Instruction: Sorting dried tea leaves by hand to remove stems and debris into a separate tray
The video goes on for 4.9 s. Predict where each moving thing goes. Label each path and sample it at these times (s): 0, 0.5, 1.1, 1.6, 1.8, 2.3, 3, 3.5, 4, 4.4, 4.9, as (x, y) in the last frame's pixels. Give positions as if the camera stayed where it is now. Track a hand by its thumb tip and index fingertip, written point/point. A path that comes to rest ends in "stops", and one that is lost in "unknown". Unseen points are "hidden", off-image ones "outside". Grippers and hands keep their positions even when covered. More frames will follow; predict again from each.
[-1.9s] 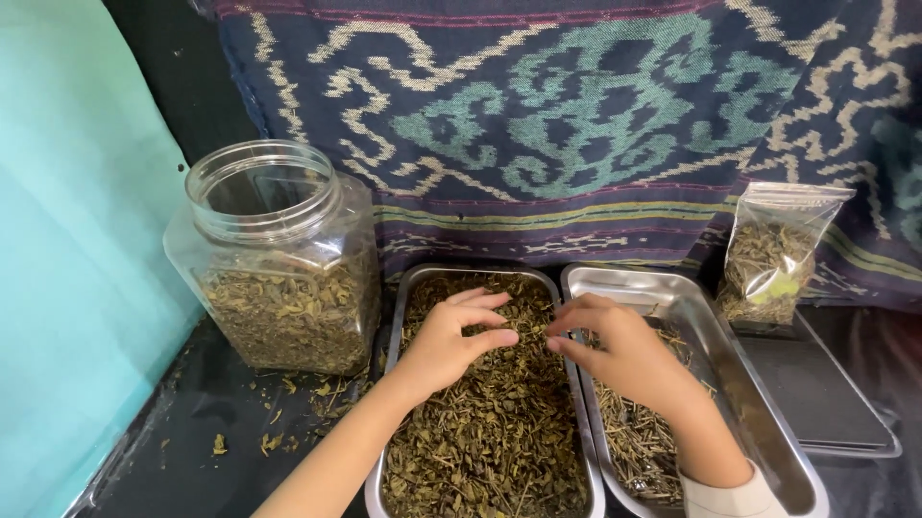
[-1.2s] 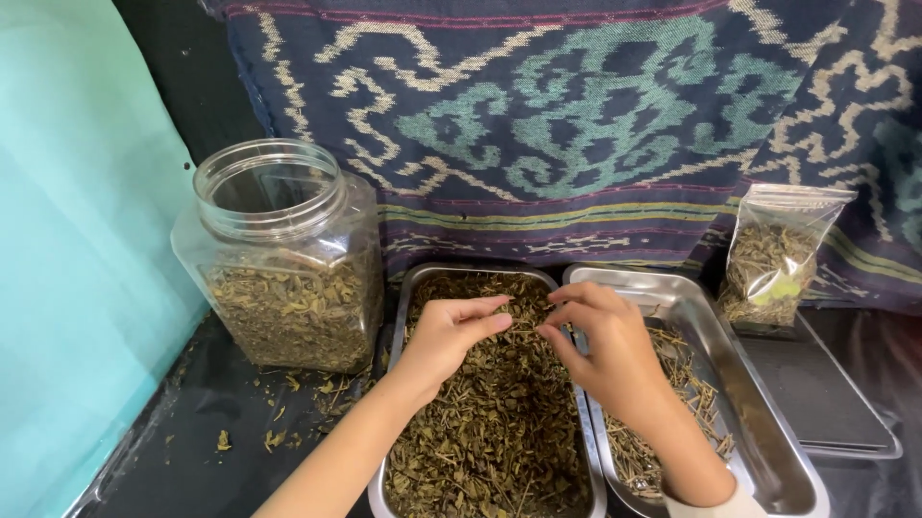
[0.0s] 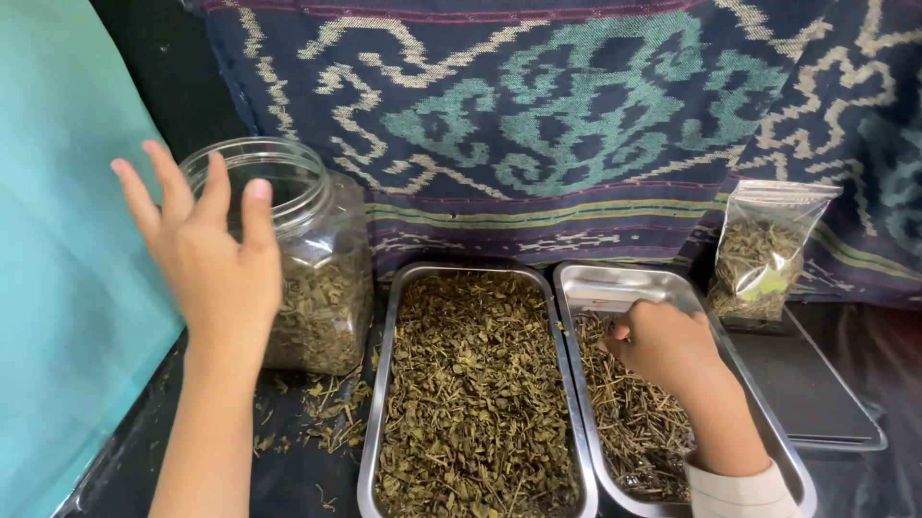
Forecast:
dried tea leaf sprig: hidden hidden hidden (483, 345) (486, 339) (499, 314) (329, 191) (229, 190) hidden hidden hidden
left hand: (253, 183)/(221, 156) (465, 365)/(458, 329) (456, 380)/(470, 356) (472, 359)/(473, 351) (477, 344)/(484, 338) (492, 315)/(497, 309) (323, 193)/(312, 178) (233, 191)/(212, 164) (418, 266)/(418, 237) (471, 367)/(476, 338) (483, 373)/(481, 377)
right hand: (606, 344)/(616, 352) (554, 368)/(549, 337) (543, 377)/(542, 352) (542, 377)/(541, 350) (541, 376)/(541, 351) (523, 339)/(515, 321) (520, 331)/(519, 329) (512, 338)/(515, 336) (506, 379)/(508, 341) (508, 381)/(503, 355) (513, 372)/(512, 365)

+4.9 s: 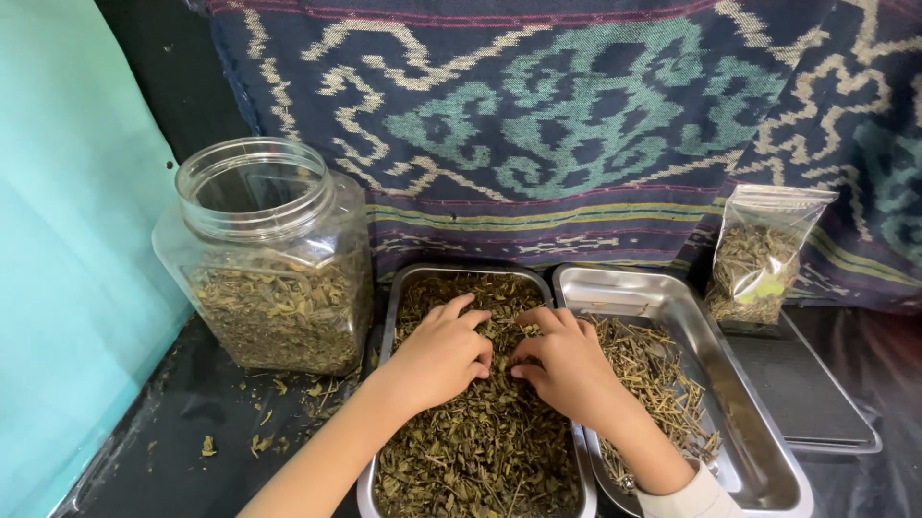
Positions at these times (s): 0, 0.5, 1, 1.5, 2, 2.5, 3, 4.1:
left hand: (484, 373)/(482, 377) (460, 350)/(458, 355) (494, 408)/(496, 373) (512, 372)/(499, 368) (497, 382)/(495, 374) (482, 376)/(483, 378) (483, 376)/(482, 370) (509, 386)/(504, 383)
right hand: (514, 373)/(512, 366) (517, 367)/(521, 354) (515, 396)/(520, 369) (519, 377)/(517, 371) (526, 366)/(526, 363) (504, 393)/(511, 378) (513, 368)/(509, 364) (631, 361)/(626, 346)

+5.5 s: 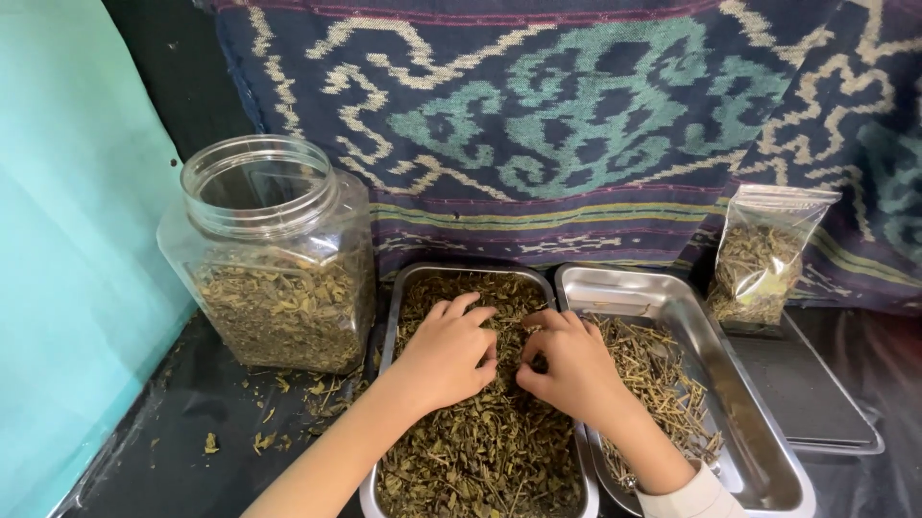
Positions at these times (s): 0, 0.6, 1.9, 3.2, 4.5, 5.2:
left hand: (493, 366)/(485, 367) (500, 361)/(494, 364) (477, 355)/(477, 349) (464, 357)/(455, 365) (455, 388)/(425, 385) (468, 369)/(459, 377)
right hand: (521, 370)/(527, 373) (523, 339)/(523, 355) (637, 363)/(639, 361) (504, 384)/(507, 383) (591, 341)/(585, 332) (557, 345)/(545, 342)

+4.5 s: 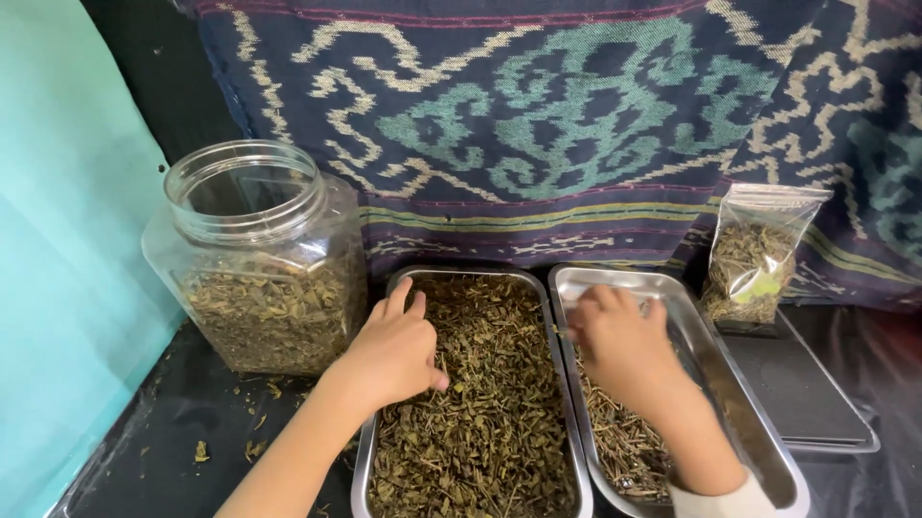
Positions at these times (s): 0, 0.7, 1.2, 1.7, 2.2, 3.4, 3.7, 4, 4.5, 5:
left hand: (448, 392)/(418, 390) (461, 373)/(452, 382) (485, 369)/(484, 356) (434, 382)/(436, 366) (475, 329)/(470, 313) (467, 316)/(459, 316) (458, 311)/(445, 319) (451, 298)/(443, 311) (476, 329)/(467, 324) (496, 377)/(498, 370)
right hand: (585, 343)/(579, 334) (550, 348)/(538, 345) (507, 358)/(506, 348) (613, 375)/(615, 354) (539, 365)/(530, 345) (603, 342)/(605, 343) (574, 365)/(579, 363) (572, 377)/(572, 380) (563, 373)/(579, 398) (531, 381)/(524, 357)

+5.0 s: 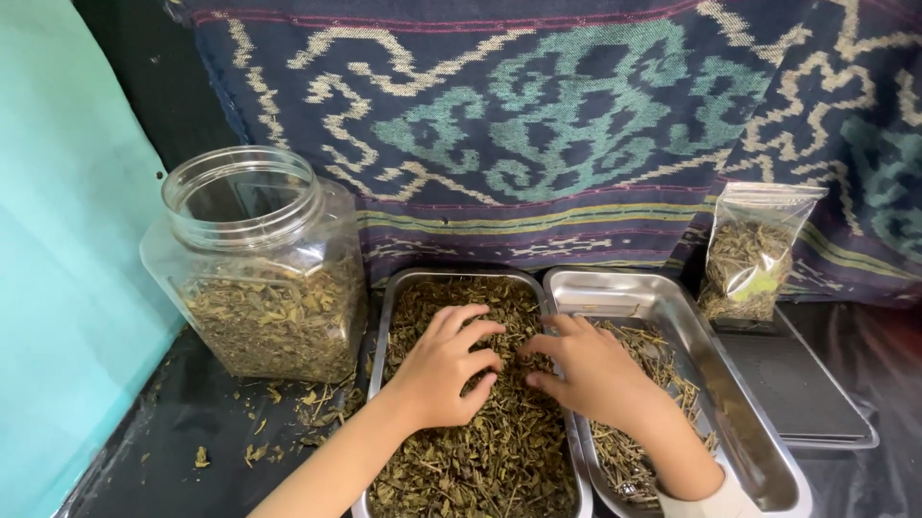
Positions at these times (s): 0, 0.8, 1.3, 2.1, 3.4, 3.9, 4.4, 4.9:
left hand: (494, 377)/(496, 371) (502, 402)/(496, 395) (505, 379)/(500, 368) (501, 370)/(488, 360) (492, 358)/(497, 359) (495, 357)/(491, 350) (476, 360)/(469, 364) (474, 352)/(471, 334)
right hand: (528, 382)/(521, 357) (528, 392)/(525, 395) (510, 366)/(512, 365) (500, 366)/(496, 364) (501, 364)/(503, 359) (506, 354)/(510, 347) (582, 357)/(585, 354) (550, 381)/(538, 381)

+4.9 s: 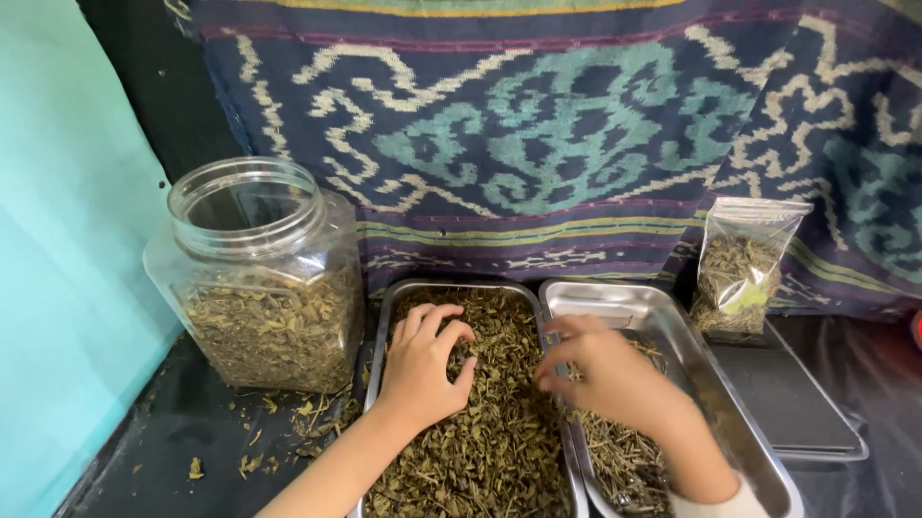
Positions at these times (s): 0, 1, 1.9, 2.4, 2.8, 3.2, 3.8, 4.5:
thin pale tea stem: hidden hidden hidden hidden hidden (520, 396) (510, 377) hidden
left hand: (473, 359)/(470, 341) (463, 333)/(461, 334) (511, 411)/(516, 401) (528, 416)/(529, 412) (523, 391)/(518, 384) (515, 375)/(510, 369) (505, 358)/(505, 357) (471, 361)/(480, 353)
right hand: (548, 387)/(537, 388) (521, 380)/(537, 399) (592, 392)/(568, 365) (565, 395)/(563, 399) (579, 429)/(577, 413) (528, 412)/(525, 406) (516, 388)/(516, 385) (518, 407)/(506, 397)

